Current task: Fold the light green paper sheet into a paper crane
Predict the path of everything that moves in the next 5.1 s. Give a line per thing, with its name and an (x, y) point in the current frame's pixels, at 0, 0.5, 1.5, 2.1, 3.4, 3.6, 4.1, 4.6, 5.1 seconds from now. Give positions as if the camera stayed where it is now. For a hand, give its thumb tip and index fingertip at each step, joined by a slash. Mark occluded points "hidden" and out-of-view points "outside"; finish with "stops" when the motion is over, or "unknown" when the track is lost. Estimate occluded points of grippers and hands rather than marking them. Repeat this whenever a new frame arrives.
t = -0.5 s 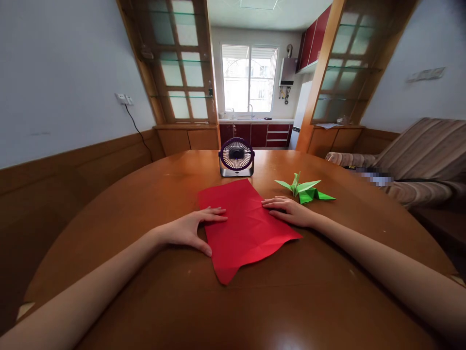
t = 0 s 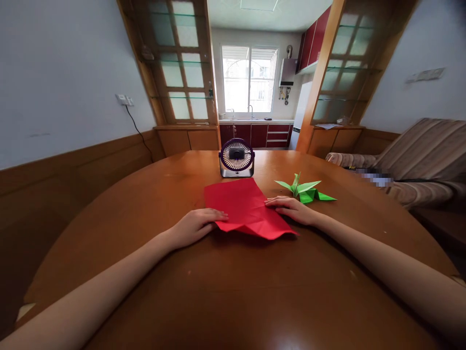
red paper sheet: (244, 209) (243, 194) (234, 203) (235, 201) (239, 208) (237, 209) stops
left hand: (218, 224)/(230, 221) (219, 205)/(223, 212) (218, 212)/(203, 191) (240, 219)/(241, 207) (241, 217)/(236, 203) (243, 218)/(230, 201) (229, 211)/(222, 199) (226, 215)/(219, 201) (248, 215)/(241, 202)
right hand: (275, 210)/(264, 207) (272, 206)/(268, 211) (264, 208)/(262, 206) (255, 216)/(248, 208) (248, 209)/(241, 201) (242, 207)/(238, 197) (233, 216)/(233, 200) (244, 212)/(245, 197) (247, 207)/(248, 196)

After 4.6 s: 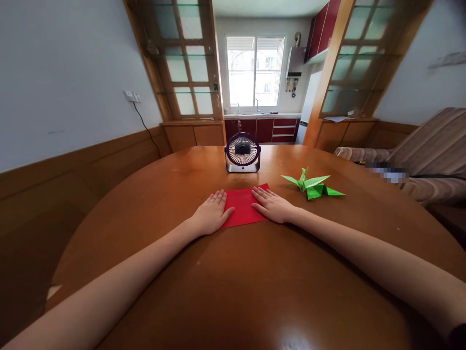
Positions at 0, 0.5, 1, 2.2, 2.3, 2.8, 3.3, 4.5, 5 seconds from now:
red paper sheet: (241, 206) (241, 206) (242, 205) (244, 201) (243, 202) (241, 196) (249, 204) stops
left hand: (233, 209)/(226, 195) (254, 209)/(247, 196) (237, 207)/(224, 194) (250, 224)/(253, 218) (248, 223)/(252, 221) (234, 213)/(237, 214) (241, 211)/(245, 209) (243, 221)/(247, 206) (246, 220)/(234, 229)
right hand: (250, 206)/(251, 192) (254, 202)/(255, 191) (252, 204)/(250, 192) (256, 201)/(256, 189) (256, 201)/(257, 188) (261, 223)/(248, 211) (272, 224)/(255, 221) (267, 224)/(270, 229) (261, 209)/(270, 213)

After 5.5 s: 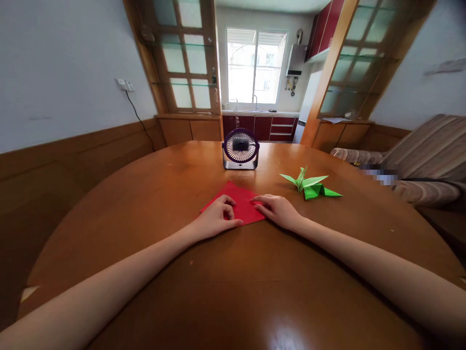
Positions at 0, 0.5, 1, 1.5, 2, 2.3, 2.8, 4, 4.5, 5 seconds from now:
red paper sheet: (242, 203) (241, 200) (242, 202) (243, 203) (243, 203) (245, 205) (245, 205) (246, 205) (245, 201) (254, 205)
left hand: (244, 222)/(230, 224) (242, 222)/(251, 211) (245, 218)/(251, 209) (242, 219)/(250, 209) (238, 229)/(251, 209) (238, 228)/(252, 209) (237, 228)/(251, 209) (238, 229)/(249, 215) (232, 216)/(247, 209) (235, 211)/(245, 213)
right hand: (256, 206)/(250, 202) (255, 207)/(249, 204) (257, 206)/(257, 207) (259, 207)/(259, 208) (258, 208)/(256, 209) (253, 235)/(242, 230) (269, 227)/(263, 226) (284, 220)/(280, 220) (276, 230)/(271, 232) (275, 207)/(270, 209)

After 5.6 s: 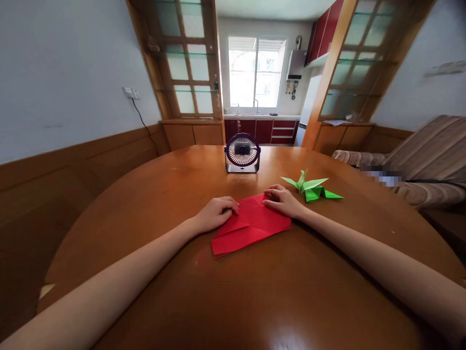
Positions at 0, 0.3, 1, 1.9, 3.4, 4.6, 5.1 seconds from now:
red paper sheet: (252, 222) (253, 222) (252, 223) (251, 224) (248, 230) stops
left hand: (232, 210)/(239, 217) (243, 227)/(251, 217) (240, 228)/(248, 226) (242, 218)/(246, 209) (242, 226)/(252, 222) (246, 218)/(249, 210) (243, 220)/(251, 208)
right hand: (264, 202)/(263, 195) (261, 207)/(259, 195) (263, 209)/(260, 194) (263, 205)/(264, 204) (265, 228)/(249, 222) stops

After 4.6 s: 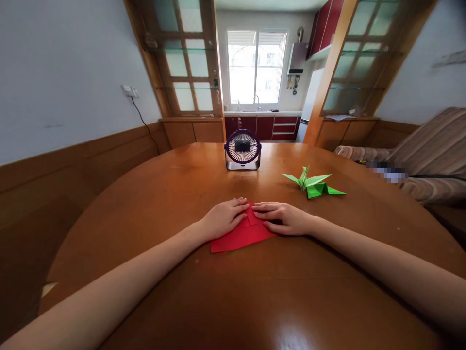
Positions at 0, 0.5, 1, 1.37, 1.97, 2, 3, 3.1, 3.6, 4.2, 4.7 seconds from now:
left hand: (246, 215)/(249, 208) (244, 217)/(252, 206) (245, 219)/(253, 207) (264, 249)/(274, 222) (249, 223)/(250, 202) (249, 223)/(250, 202) (247, 216)/(252, 205) (250, 225)/(256, 209) (251, 255)/(261, 218) (242, 243)/(260, 223) (238, 229)/(227, 233)
right hand: (266, 226)/(251, 218) (267, 227)/(252, 217) (285, 229)/(271, 227) (284, 229)/(272, 227) (289, 228)/(281, 230) (289, 228)/(281, 230) (289, 226)/(286, 231) (288, 225)/(284, 229) (283, 235)/(271, 222) (282, 224)/(272, 223) (275, 210)/(277, 215)

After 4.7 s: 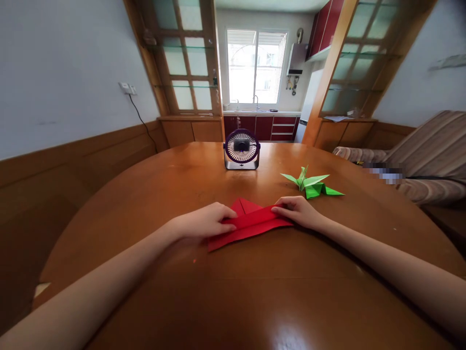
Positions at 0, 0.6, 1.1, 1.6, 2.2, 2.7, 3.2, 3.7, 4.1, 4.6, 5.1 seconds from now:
left hand: (237, 228)/(226, 232) (237, 229)/(223, 226) (244, 228)/(246, 221) (241, 223)/(240, 227) (230, 225)/(218, 220) (225, 222)/(222, 210) (255, 248)/(263, 219) (254, 248)/(265, 223) (254, 244)/(265, 224) (222, 227)/(235, 222) (205, 218)/(213, 224)
right hand: (273, 210)/(275, 215) (269, 210)/(273, 209) (273, 227)/(267, 226) (264, 223)/(267, 227) (265, 218)/(279, 221) (265, 216)/(279, 220) (265, 215)/(278, 220) (274, 216)/(265, 206) (277, 234)/(263, 227) (278, 233)/(266, 228) (288, 227)/(289, 234)

